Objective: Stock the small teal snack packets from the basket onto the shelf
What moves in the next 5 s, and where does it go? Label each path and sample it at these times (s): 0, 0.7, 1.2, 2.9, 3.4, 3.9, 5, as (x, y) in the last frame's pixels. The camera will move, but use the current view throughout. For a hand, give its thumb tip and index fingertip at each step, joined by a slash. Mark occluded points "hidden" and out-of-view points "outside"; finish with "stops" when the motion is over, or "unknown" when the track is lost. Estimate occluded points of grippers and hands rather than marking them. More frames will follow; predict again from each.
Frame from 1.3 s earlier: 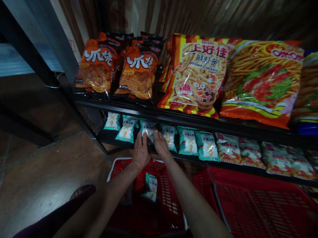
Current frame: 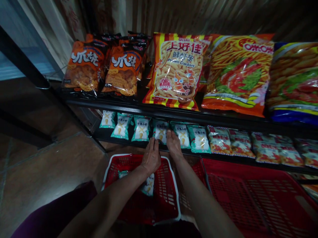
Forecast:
small teal snack packet: (149, 184) (149, 184) (149, 184) hidden hidden (151, 164) (144, 148)
left hand: (157, 154)/(158, 140) (120, 142)/(123, 130) (118, 131)/(117, 126) (127, 174)/(134, 166) (135, 170)/(141, 162) (130, 161)/(130, 153) (131, 134)/(131, 137)
right hand: (170, 130)/(166, 130) (153, 130)/(151, 125) (119, 129)/(121, 127) unknown

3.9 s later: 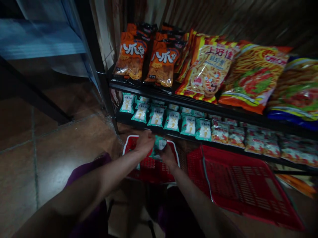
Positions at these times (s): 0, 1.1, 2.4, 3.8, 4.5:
small teal snack packet: (158, 147) (156, 133) (159, 128) stops
left hand: (155, 138)/(154, 133) (158, 118)/(155, 121) (162, 129)/(159, 125) (159, 128)/(158, 127) (162, 129)/(159, 127)
right hand: (158, 148)/(162, 141) (162, 142)/(162, 139) (164, 137)/(165, 135) (169, 136)/(169, 139) (169, 136)/(170, 137)

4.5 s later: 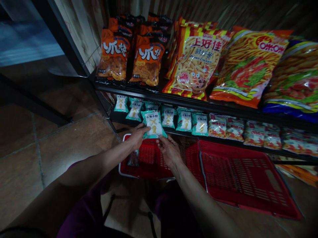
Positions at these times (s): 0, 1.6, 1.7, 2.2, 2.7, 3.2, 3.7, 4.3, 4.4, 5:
small teal snack packet: (154, 124) (154, 127) (155, 127) (149, 135) (148, 134) (149, 132) (154, 126) (151, 131) (150, 132) (154, 140)
right hand: (159, 135)/(161, 135) (162, 136)/(166, 138) (162, 137)/(166, 139) (158, 140)/(159, 140) (159, 139)/(161, 141) (163, 137)/(164, 139) (162, 139)/(163, 140) (150, 148)/(146, 150) (148, 149)/(144, 150) (169, 132)/(167, 132)

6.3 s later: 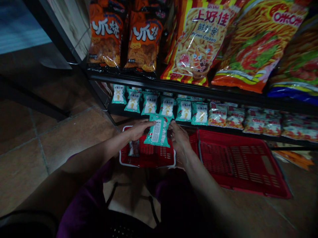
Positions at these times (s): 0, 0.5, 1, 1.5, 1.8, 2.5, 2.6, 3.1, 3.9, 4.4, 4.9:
small teal snack packet: (158, 130) (150, 116) (151, 120) (151, 119) (149, 117) (153, 119) (154, 118) (151, 121) (150, 121) (152, 120) (161, 116)
left hand: (158, 122)/(158, 123) (148, 110)/(146, 110) (147, 112)/(147, 113) (148, 109)/(150, 111) (148, 110)/(149, 110) (150, 110)/(151, 110) (149, 109)/(152, 110) (147, 108)/(149, 110) (145, 108)/(145, 110) (146, 107)/(147, 111) (150, 111)/(150, 112)
right hand: (171, 121)/(171, 125) (158, 129)/(159, 129) (158, 129)/(161, 131) (155, 130)/(159, 131) (161, 125)/(159, 129) (161, 126)/(162, 127) (162, 126)/(162, 127) (160, 127)/(160, 127) (161, 130)/(155, 127) (148, 136)/(156, 120) (167, 124)/(167, 120)

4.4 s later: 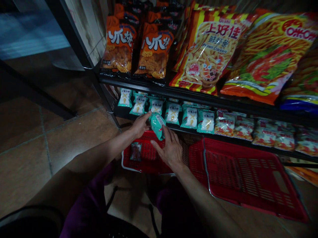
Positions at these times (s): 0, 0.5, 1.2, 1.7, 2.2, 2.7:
small teal snack packet: (158, 126) (167, 121) (160, 125) (149, 120) (130, 106) (123, 97)
left hand: (152, 112)/(153, 115) (156, 116)/(156, 117) (160, 120)/(159, 120) (151, 121)/(148, 115) (130, 107)/(122, 99) (125, 106)/(120, 98)
right hand: (153, 141)/(162, 126) (173, 130)/(172, 126) (165, 130)/(163, 130) (150, 131)/(150, 130) (133, 115)/(135, 115) unknown

